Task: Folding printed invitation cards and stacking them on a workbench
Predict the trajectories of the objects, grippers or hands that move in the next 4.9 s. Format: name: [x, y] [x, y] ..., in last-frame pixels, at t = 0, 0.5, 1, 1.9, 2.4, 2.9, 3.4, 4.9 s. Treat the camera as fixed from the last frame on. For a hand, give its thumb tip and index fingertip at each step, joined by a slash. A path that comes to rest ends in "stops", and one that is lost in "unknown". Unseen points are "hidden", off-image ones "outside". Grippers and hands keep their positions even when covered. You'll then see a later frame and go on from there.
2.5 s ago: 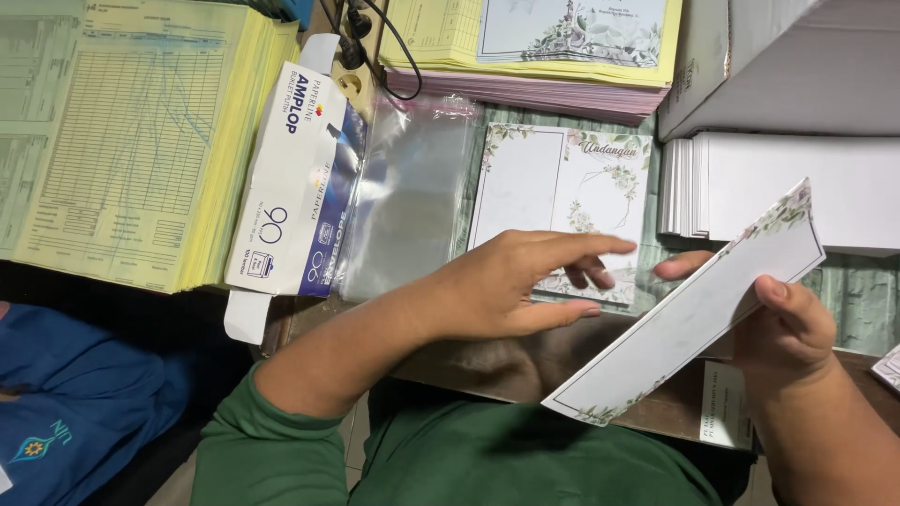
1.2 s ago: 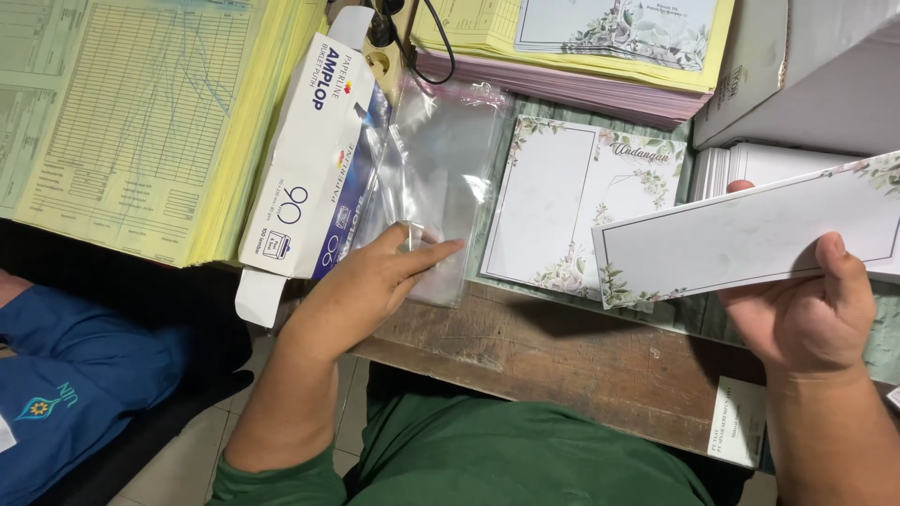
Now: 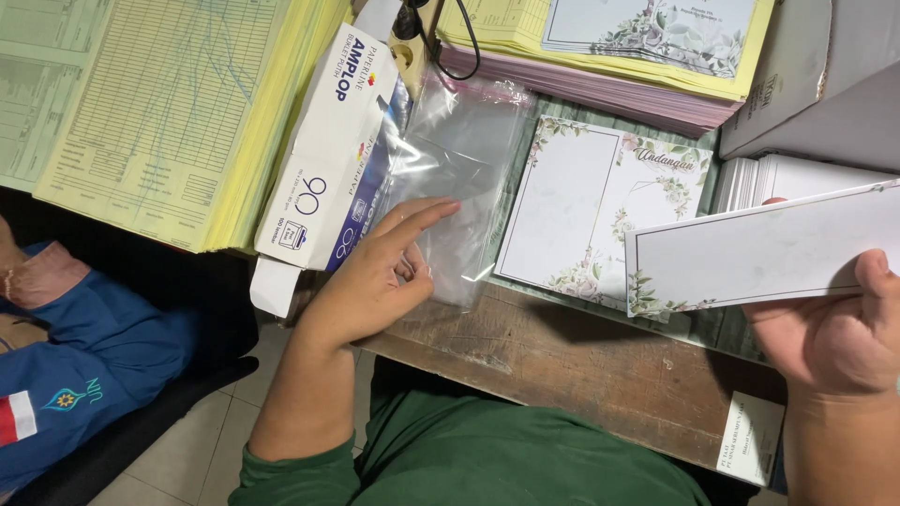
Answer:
floral invitation card: [773, 250] [776, 247] [772, 253] [775, 255] [768, 251] [769, 252] [766, 236] [673, 194]
clear plastic sleeve: [453, 186] [457, 182] [467, 173] [469, 191] [462, 190] [462, 191] [451, 141] [451, 141]
left hand: [424, 275]/[460, 209] [411, 282]/[446, 221] [412, 264]/[445, 187] [425, 257]/[422, 168] [415, 272]/[421, 202] [433, 245]/[408, 189] [533, 304]/[528, 253] [641, 295]/[646, 154]
right hand: [875, 253]/[810, 201] [872, 255]/[816, 205] [881, 249]/[832, 183] [876, 260]/[821, 226] [868, 253]/[821, 222] [871, 254]/[816, 196] [832, 262]/[813, 293] [668, 255]/[664, 171]

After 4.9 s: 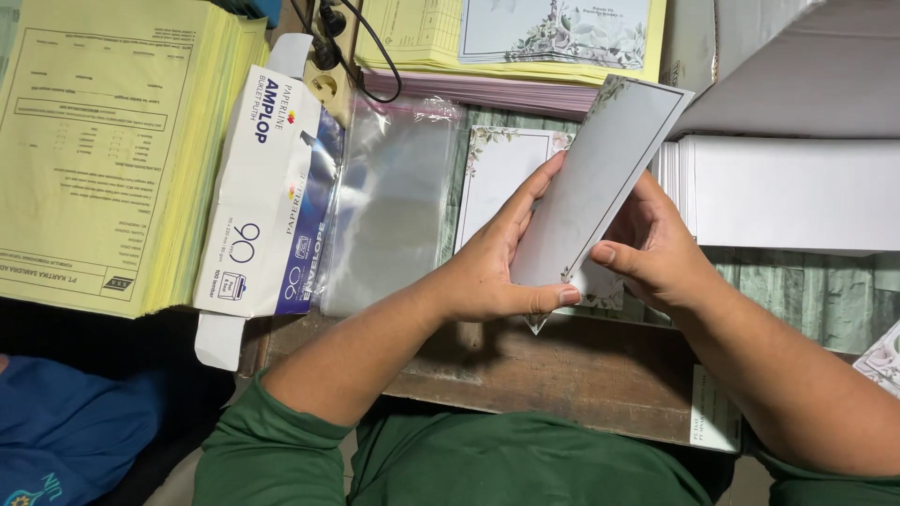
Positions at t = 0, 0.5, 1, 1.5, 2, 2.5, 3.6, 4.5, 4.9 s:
floral invitation card: [593, 190] [610, 175] [561, 200] [553, 214] [546, 214] stops
left hand: [576, 294]/[561, 155] [538, 278]/[557, 149] [486, 186]/[510, 180] [468, 204]/[487, 199] [459, 200]/[477, 199] [462, 203]/[479, 201] [513, 263]/[535, 245] [529, 307]/[540, 260] [526, 306]/[544, 255]
right hand: [598, 249]/[587, 166] [637, 218]/[631, 184] [668, 224]/[614, 225] [649, 260]/[597, 242] [645, 259]/[592, 245] [639, 250]/[591, 243] [648, 245]/[585, 240] [558, 157]/[559, 111] [547, 160]/[557, 124]

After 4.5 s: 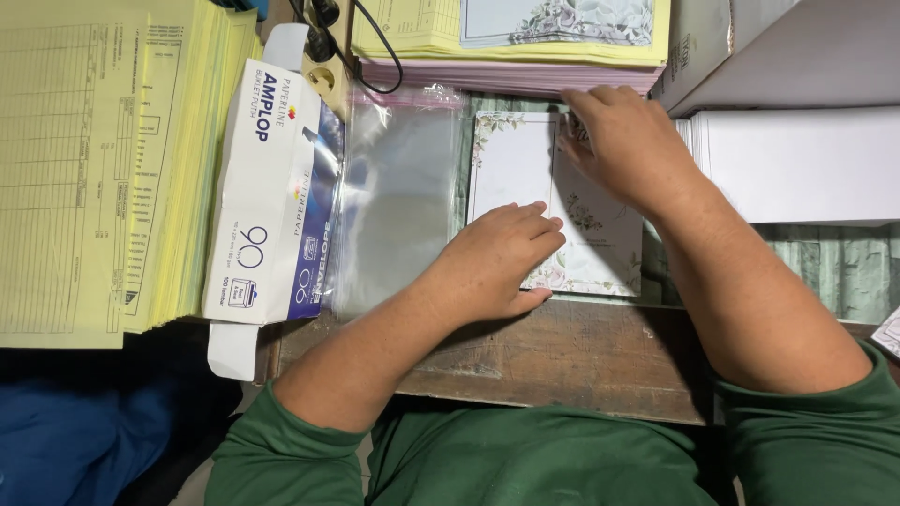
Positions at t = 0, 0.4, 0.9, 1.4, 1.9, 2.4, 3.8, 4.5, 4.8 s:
left hand: [546, 298]/[555, 249] [544, 297]/[559, 243] [543, 295]/[552, 241] [545, 295]/[554, 240] [546, 296]/[555, 240] [551, 297]/[551, 241] [553, 294]/[555, 240] [556, 317]/[549, 266] [566, 338]/[544, 302]
right hand: [567, 143]/[565, 96] [556, 147]/[563, 110] [554, 172]/[563, 117] [552, 176]/[564, 116] [551, 171]/[561, 106] [554, 177]/[560, 105] [581, 170]/[556, 120] [594, 160]/[563, 172] [592, 158]/[564, 171]

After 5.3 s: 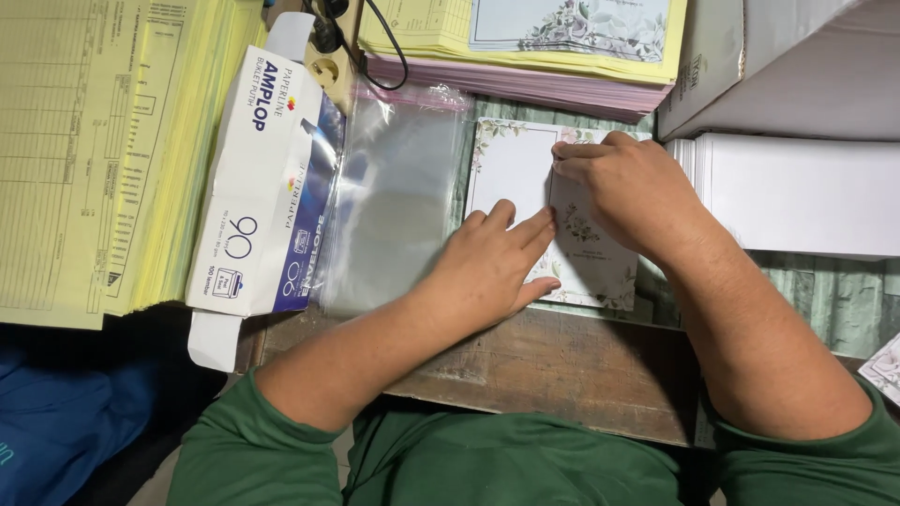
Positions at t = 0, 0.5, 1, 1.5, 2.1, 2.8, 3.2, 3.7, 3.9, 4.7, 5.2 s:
floral invitation card: [553, 212] [558, 209] [554, 212] [554, 209] [555, 213] [554, 212] [553, 212] [554, 208] [553, 211] [557, 206] [710, 172]
stack of floral invitation cards: [553, 214] [553, 214] [553, 214] [553, 214] [553, 214] [553, 214] [553, 214] [553, 214] [553, 214] [557, 208] [709, 172]
left hand: [555, 281]/[553, 226] [564, 264]/[556, 226] [567, 319]/[556, 254] [557, 313]/[562, 236] [577, 286]/[550, 256] [585, 343]/[555, 226] [591, 339]/[557, 227] [585, 355]/[561, 250] [585, 357]/[557, 254] [601, 330]/[562, 242] [454, 277]/[428, 168]
right hand: [603, 173]/[564, 180] [599, 169]/[567, 177] [590, 180]/[565, 173] [589, 178]/[567, 175] [589, 179]/[566, 174] [574, 165]/[560, 140] [589, 165]/[559, 156] [572, 157]/[558, 136] [574, 152]/[564, 130] [592, 136]/[584, 135] [827, 138]/[836, 137]

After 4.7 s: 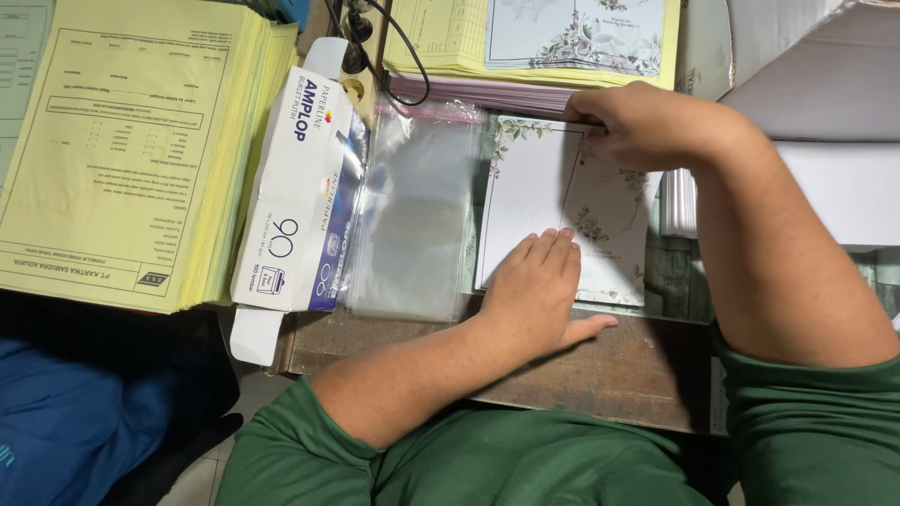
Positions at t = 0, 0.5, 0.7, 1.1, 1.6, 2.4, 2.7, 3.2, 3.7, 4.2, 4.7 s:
floral invitation card: [568, 209] [706, 175] [679, 184] [615, 208] [617, 212] [606, 231] [603, 232] [623, 241] [603, 328] [615, 204] [630, 201]
stack of floral invitation cards: [568, 211] [706, 175] [678, 184] [617, 207] [620, 211] [608, 231] [606, 231] [625, 241] [605, 328] [618, 204] [634, 198]
left hand: [615, 324]/[574, 243] [495, 260]/[465, 169] [550, 235]/[529, 150] [540, 219]/[530, 165] [535, 222]/[516, 206] [531, 234]/[474, 219] [541, 232]/[536, 220] [524, 213]/[525, 183] [568, 286]/[579, 268] [541, 206]/[538, 174] [540, 213]/[541, 200]
right hand: [598, 145]/[590, 144] [810, 141]/[818, 139] [761, 185]/[803, 169] [693, 223]/[703, 171] [669, 237]/[687, 189] [658, 241]/[671, 192] [659, 245]/[670, 194] [683, 245]/[684, 190] [642, 295]/[605, 260] [680, 237]/[688, 183] [654, 227]/[676, 192]

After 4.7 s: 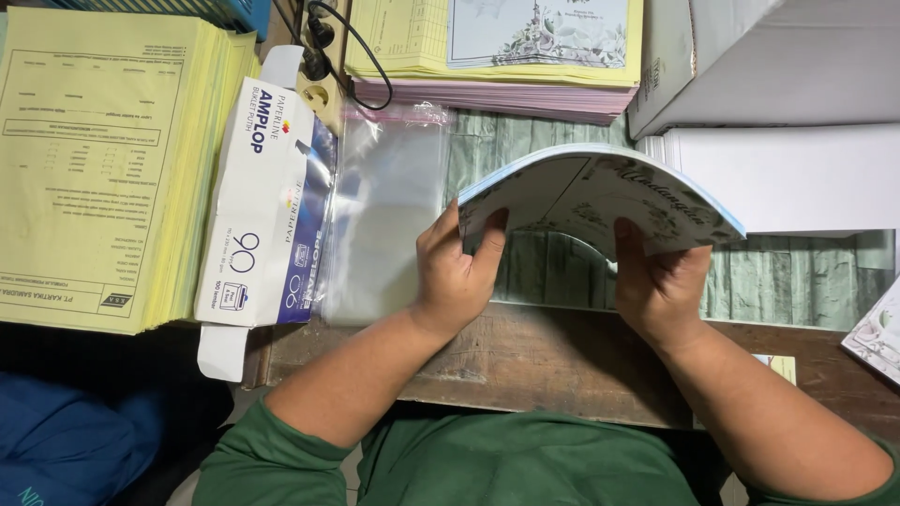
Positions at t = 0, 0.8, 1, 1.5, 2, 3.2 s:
floral invitation card: [591, 197] [570, 178] [552, 184] [539, 206] stops
stack of floral invitation cards: [591, 194] [570, 178] [552, 184] [539, 206] stops
left hand: [500, 213]/[501, 200] [483, 211]/[464, 190] [479, 205]/[469, 181] [481, 208]/[453, 175] [482, 204]/[451, 182] [498, 207]/[455, 167]
right hand: [619, 222]/[636, 186] [632, 215]/[662, 174] [613, 212]/[642, 133] [588, 218]/[626, 154] [585, 223]/[629, 163] [579, 229]/[622, 163]

